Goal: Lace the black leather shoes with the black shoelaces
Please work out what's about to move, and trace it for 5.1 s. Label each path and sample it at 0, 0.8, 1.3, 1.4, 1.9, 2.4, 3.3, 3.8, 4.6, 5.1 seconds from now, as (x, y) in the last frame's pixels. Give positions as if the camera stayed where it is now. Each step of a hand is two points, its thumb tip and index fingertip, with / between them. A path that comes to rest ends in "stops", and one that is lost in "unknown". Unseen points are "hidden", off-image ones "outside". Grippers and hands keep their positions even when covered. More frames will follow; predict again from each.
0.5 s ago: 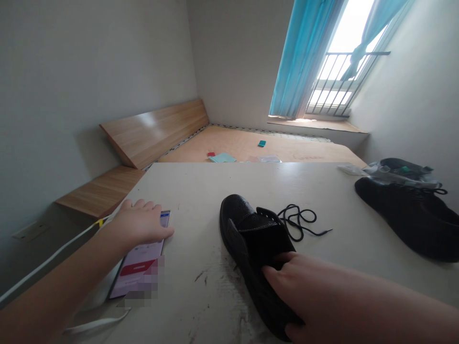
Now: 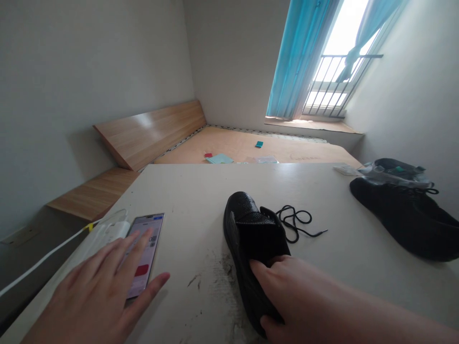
black leather shoe: (255, 251) (272, 265) (270, 262) (270, 262) (262, 257) stops
black shoelace: (294, 222) (294, 222) (269, 193) (257, 188) (254, 193) (254, 194) (257, 193) (257, 193) (262, 181) (218, 132)
left hand: (156, 273)/(143, 231) (256, 241)/(267, 217) (253, 251)/(262, 243) (263, 258)/(265, 252) (180, 208)/(150, 221) (172, 233)/(160, 220) (174, 233)/(158, 221) (169, 229)/(153, 221) (250, 180)/(246, 190) (168, 107)/(172, 128)
right hand: (274, 323)/(260, 300) (298, 226)/(301, 226) (272, 189)/(276, 199) (265, 180)/(269, 190) (260, 187)/(264, 200) (261, 189)/(264, 201) (263, 188)/(266, 199) (262, 189)/(265, 200) (270, 179)/(270, 192) (297, 176)/(300, 174)

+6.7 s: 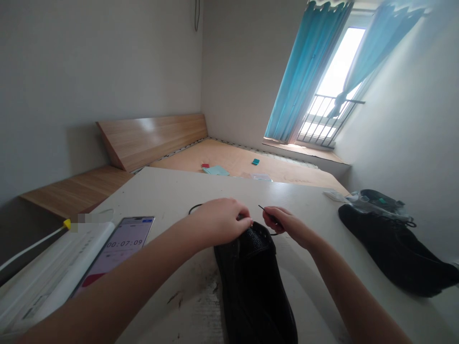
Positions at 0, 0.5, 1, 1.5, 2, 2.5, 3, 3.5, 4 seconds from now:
black shoelace: (196, 207) (199, 208) (197, 207) (196, 208) (260, 226) (247, 208) (240, 211) (230, 226) (230, 226)
left hand: (250, 219)/(245, 225) (250, 231)/(253, 229) (249, 231)/(254, 229) (252, 224)/(251, 227) (259, 179)/(267, 181) (243, 197)/(240, 197) (229, 211)/(227, 221) (217, 227)/(215, 235) (221, 229)/(222, 229)
right hand: (265, 209)/(270, 223) (263, 230)/(268, 243) (261, 227)/(270, 240) (256, 219)/(257, 230) (279, 200)/(281, 219) (257, 211)/(253, 221) (240, 207)/(242, 223) (234, 231)/(233, 235) (233, 229)/(234, 234)

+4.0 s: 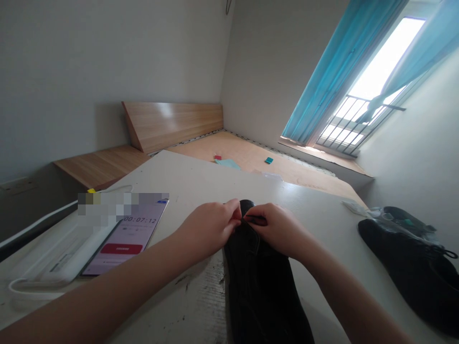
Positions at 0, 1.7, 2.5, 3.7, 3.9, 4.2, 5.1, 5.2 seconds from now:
black shoelace: (245, 221) (254, 200) (323, 199) (305, 180) (296, 152) (337, 151) (275, 207) (271, 209)
left hand: (236, 222)/(236, 222) (246, 197)/(243, 192) (323, 145)/(328, 163) (314, 103)/(314, 115) (256, 28)/(272, 50) (294, 159)/(288, 172) (296, 145)/(292, 162) (280, 122)/(282, 136)
right hand: (248, 224)/(247, 230) (273, 193)/(276, 200) (367, 165)/(365, 173) (318, 171)/(292, 196) (318, 195)/(320, 235) (341, 166)/(345, 203) (338, 165)/(347, 167) (348, 164)/(356, 169)

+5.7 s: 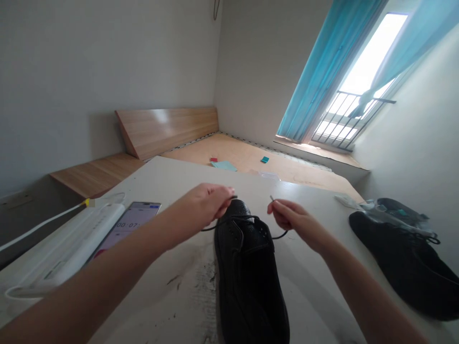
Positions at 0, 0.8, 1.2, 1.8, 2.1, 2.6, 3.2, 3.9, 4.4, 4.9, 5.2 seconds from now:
black shoelace: (244, 218) (245, 216) (244, 216) (245, 217) (246, 218) (245, 217) (266, 224) (253, 219) (245, 218) (243, 216) (245, 213)
left hand: (236, 187)/(217, 206) (231, 214)/(230, 221) (226, 213)/(214, 228) (224, 229)/(211, 241) (228, 226)/(219, 239) (224, 230)/(220, 241) (232, 224)/(217, 236) (228, 217)/(218, 235) (232, 206)/(243, 209) (237, 213)/(239, 211) (234, 207)/(233, 207)
right hand: (273, 199)/(273, 211) (266, 231)/(273, 237) (263, 228)/(269, 236) (268, 222)/(261, 222) (270, 231)/(260, 230) (261, 226)/(262, 230) (289, 193)/(288, 194) (249, 207)/(250, 214) (246, 207)/(251, 217) (240, 207)/(247, 212) (243, 202)/(239, 213)

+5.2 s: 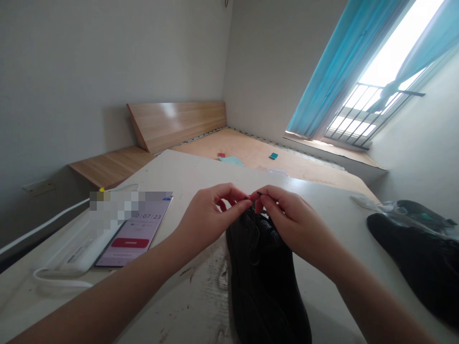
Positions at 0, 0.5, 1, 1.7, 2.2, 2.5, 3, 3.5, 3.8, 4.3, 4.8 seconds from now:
black leather shoe: (264, 268) (264, 268) (264, 268) (266, 270) (266, 272) (266, 274) (265, 274) (264, 275) (255, 280) stops
black shoelace: (263, 210) (270, 211) (256, 189) (274, 175) (279, 171) (280, 172) (283, 177) (302, 168) (294, 207) (290, 204) (265, 220)
left hand: (251, 203)/(249, 203) (251, 201)/(249, 203) (230, 176)/(230, 175) (262, 231)/(266, 216) (263, 224)/(270, 219) (263, 213)/(268, 213) unknown
right hand: (261, 199)/(256, 210) (248, 205)/(249, 221) (266, 188)/(275, 218) (285, 174)/(298, 206) (289, 170)/(300, 198) (289, 170)/(299, 199) (291, 177)/(305, 211) (315, 171)/(339, 208) (318, 153)/(332, 167) (316, 153)/(322, 165) (324, 153)/(333, 162)

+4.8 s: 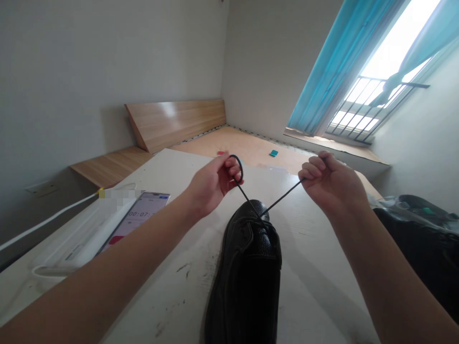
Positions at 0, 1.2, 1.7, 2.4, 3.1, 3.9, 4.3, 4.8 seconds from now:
black leather shoe: (247, 272) (251, 262) (251, 263) (250, 264) (252, 266) (253, 271) (258, 268) (258, 268)
black shoelace: (259, 216) (264, 225) (263, 225) (262, 224) (260, 224) (261, 225) (271, 226) (257, 220)
left hand: (232, 151)/(230, 169) (239, 229)/(231, 245) (233, 234)/(224, 245) (253, 238)/(233, 242) (237, 232)/(241, 238) (248, 236)/(250, 241) (251, 213)/(245, 213) (249, 204)/(243, 205)
right hand: (317, 148)/(327, 156) (282, 251)/(295, 261) (278, 245)/(292, 256) (279, 236)/(278, 236) (290, 254)/(268, 240) (283, 246)/(282, 255) (313, 225)/(314, 228) (246, 196)/(243, 198)

